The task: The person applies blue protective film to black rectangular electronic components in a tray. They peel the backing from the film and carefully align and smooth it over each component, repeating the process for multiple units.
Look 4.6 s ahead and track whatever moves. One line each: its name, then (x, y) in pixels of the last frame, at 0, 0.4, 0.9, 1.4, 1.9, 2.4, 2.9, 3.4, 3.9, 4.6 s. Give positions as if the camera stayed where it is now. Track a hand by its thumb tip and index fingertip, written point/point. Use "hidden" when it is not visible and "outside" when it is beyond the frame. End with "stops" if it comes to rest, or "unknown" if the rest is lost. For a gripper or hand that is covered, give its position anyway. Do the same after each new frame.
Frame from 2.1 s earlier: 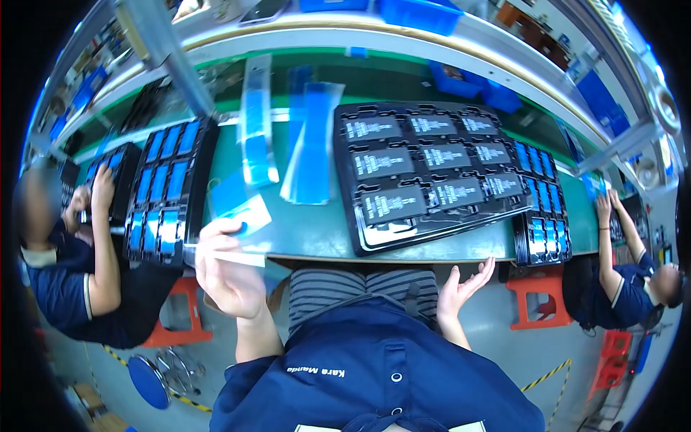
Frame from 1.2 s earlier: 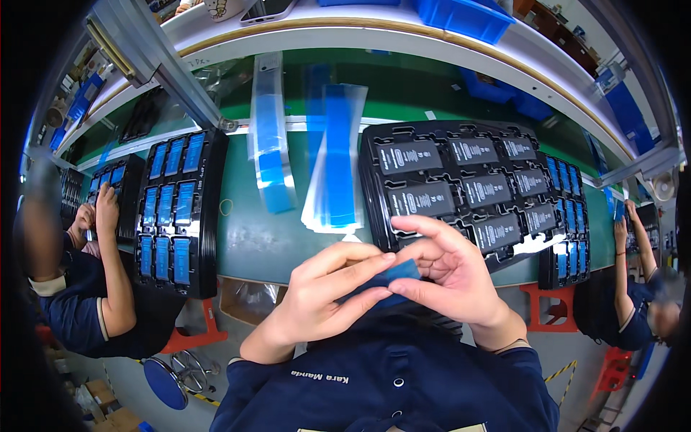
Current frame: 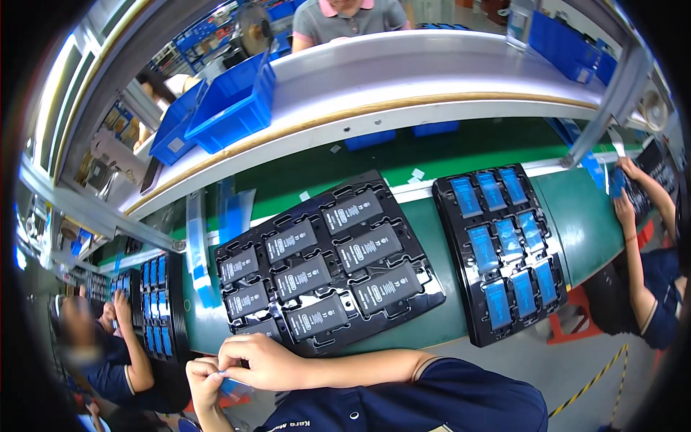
stack of black battery trays: (318, 270) (318, 270) (318, 270) (318, 270) (318, 270) (320, 271) (293, 299) (284, 300) stops
blue protective film: (227, 381) (228, 369) (245, 337) (258, 318) (242, 311) (249, 331) (270, 351) stops
clear backing strip: (219, 377) (226, 383) (247, 357) (260, 355) (197, 388) hidden hidden hidden hidden hidden
left hand: (218, 378)/(213, 375) (219, 382)/(220, 392) (234, 360)/(231, 356) (262, 353)/(264, 353) (219, 330)/(209, 319) (248, 259)/(233, 236) (245, 353)/(239, 305) (253, 357)/(237, 303) stops
right hand: (229, 373)/(231, 367) (242, 358)/(239, 354) (264, 324)/(268, 316) (281, 308)/(284, 299) (275, 310)/(270, 298) (277, 329)/(274, 319) (292, 342)/(290, 327) (292, 344)/(291, 331) stops

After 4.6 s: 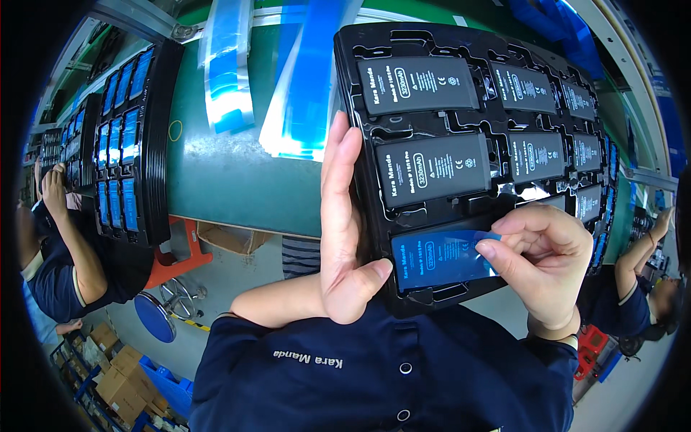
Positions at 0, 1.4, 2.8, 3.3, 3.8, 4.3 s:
blue protective film: hidden hidden (489, 191) (441, 180) (440, 180) (432, 179)
clear backing strip: (310, 76) (314, 46) outside hidden hidden hidden
left hand: (390, 262)/(342, 122) (300, 96)/(292, 73) (376, 116)/(402, 25) unknown
right hand: (487, 245)/(494, 226) (483, 243)/(504, 209) (570, 176)/(577, 142) (485, 168)/(491, 139) (483, 168)/(490, 143) (473, 171)/(478, 143)

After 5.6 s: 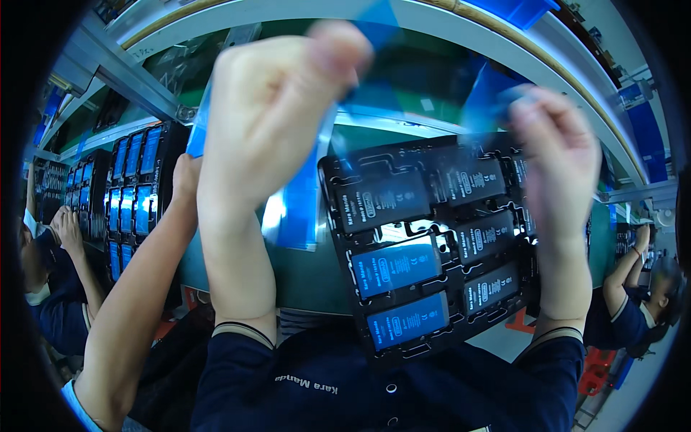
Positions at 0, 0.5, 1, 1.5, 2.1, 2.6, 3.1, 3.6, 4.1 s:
blue protective film: (486, 106) (383, 193) (384, 200) (384, 201) (378, 199) (388, 198) stops
blue protective film: hidden hidden hidden hidden hidden (382, 115) (439, 144) (480, 141) (475, 175)
clear backing strip: (373, 92) (276, 77) (280, 78) (272, 80) (285, 80) (398, 80) (418, 145) (412, 131) (314, 23)
left hand: (346, 46)/(344, 82) (328, 143)/(321, 122) (314, 162)/(311, 150) (313, 173)/(313, 157) (333, 205)/(329, 157) (380, 129)/(410, 98) (418, 149)/(470, 108) (414, 164)/(413, 129) (285, 39)/(273, 36)
right hand: (536, 117)/(530, 92) (421, 182)/(423, 146) (419, 191)/(420, 164) (418, 192)/(421, 167) (415, 193)/(416, 170) (446, 158)/(464, 81) (454, 163)/(450, 97) (508, 147)/(506, 132) (499, 174)/(501, 156)

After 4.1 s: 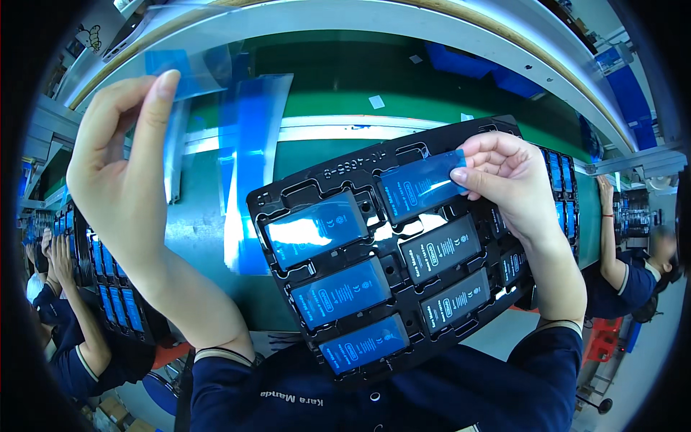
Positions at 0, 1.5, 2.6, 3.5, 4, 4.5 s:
blue protective film: (189, 71) (331, 209) (333, 258) (442, 248) stops
clear backing strip: (200, 59) (310, 282) (310, 281) (300, 271) stops
left hand: (173, 89)/(163, 89) (144, 292)/(243, 263) (358, 246)/(365, 232) (341, 147)/(339, 168) stops
right hand: (458, 173)/(459, 152) (459, 166)/(462, 135) (408, 246)/(411, 235) (472, 232)/(477, 207) (472, 241)/(479, 220) (471, 242)/(477, 222)

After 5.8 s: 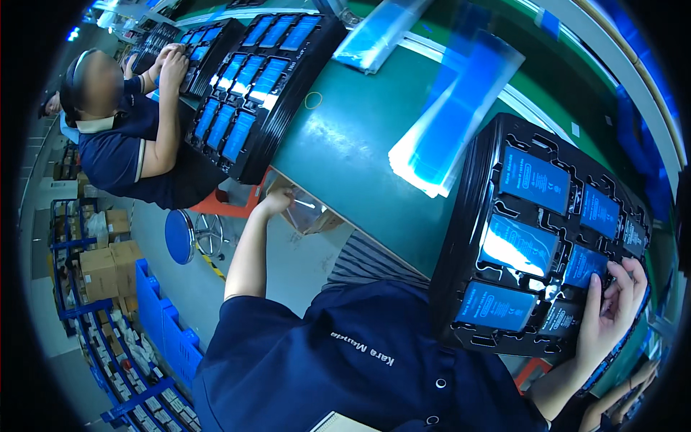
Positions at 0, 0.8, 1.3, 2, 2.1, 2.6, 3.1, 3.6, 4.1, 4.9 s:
clear backing strip: (456, 117) (456, 117) (469, 107) (526, 218) (539, 229) (548, 234) (539, 230) stops
blue protective film: hidden hidden hidden (520, 301) (527, 315) (562, 388) (565, 321) (560, 321) stops
blue protective film: hidden hidden hidden (545, 168) (557, 183) (575, 186) (570, 191) stops
blue protective film: hidden hidden hidden (560, 104) (575, 130) (606, 133) (593, 152) stops
left hand: (288, 199)/(292, 202) (291, 215)/(292, 209) (433, 153)/(439, 120) (496, 289)/(518, 282) (503, 304)/(525, 298) (512, 355)/(512, 272) (518, 306)/(505, 267) (521, 297)/(505, 270) (520, 295)/(504, 269) (515, 294)/(504, 268)
right hand: (600, 278)/(612, 264) (597, 278)/(610, 266) (598, 278)/(611, 268) (538, 330)/(557, 328) (536, 343)/(549, 339) (569, 402)/(575, 398) (580, 333)/(596, 320) (574, 332)/(591, 318) stops

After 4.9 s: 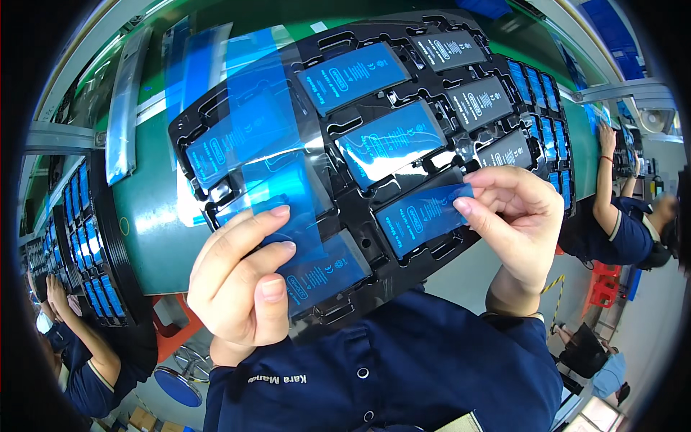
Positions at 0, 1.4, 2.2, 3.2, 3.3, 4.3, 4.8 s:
clear backing strip: (279, 178) (334, 214) (330, 248) (332, 242) (329, 246) (355, 270) (373, 273)
blue protective film: (282, 205) (536, 200) (499, 164) (508, 158) stops
blue protective film: (262, 113) (322, 212) (321, 247) (321, 234) (324, 239) (462, 220) (478, 104)
blue protective film: (250, 48) (290, 111) (284, 132) (306, 133) (308, 139) (306, 225) (325, 227)
left hand: (287, 272)/(281, 246) (289, 337)/(318, 261) (270, 286)/(296, 260) (317, 259)/(307, 239) (325, 266)/(323, 250) (377, 301)/(343, 271) (357, 290)/(350, 263)
right hand: (463, 203)/(467, 177) (585, 181)/(583, 170) (527, 152)/(528, 129) (514, 163)/(527, 112) (498, 172)/(516, 115) (507, 197)/(507, 175) (515, 87)/(512, 68)

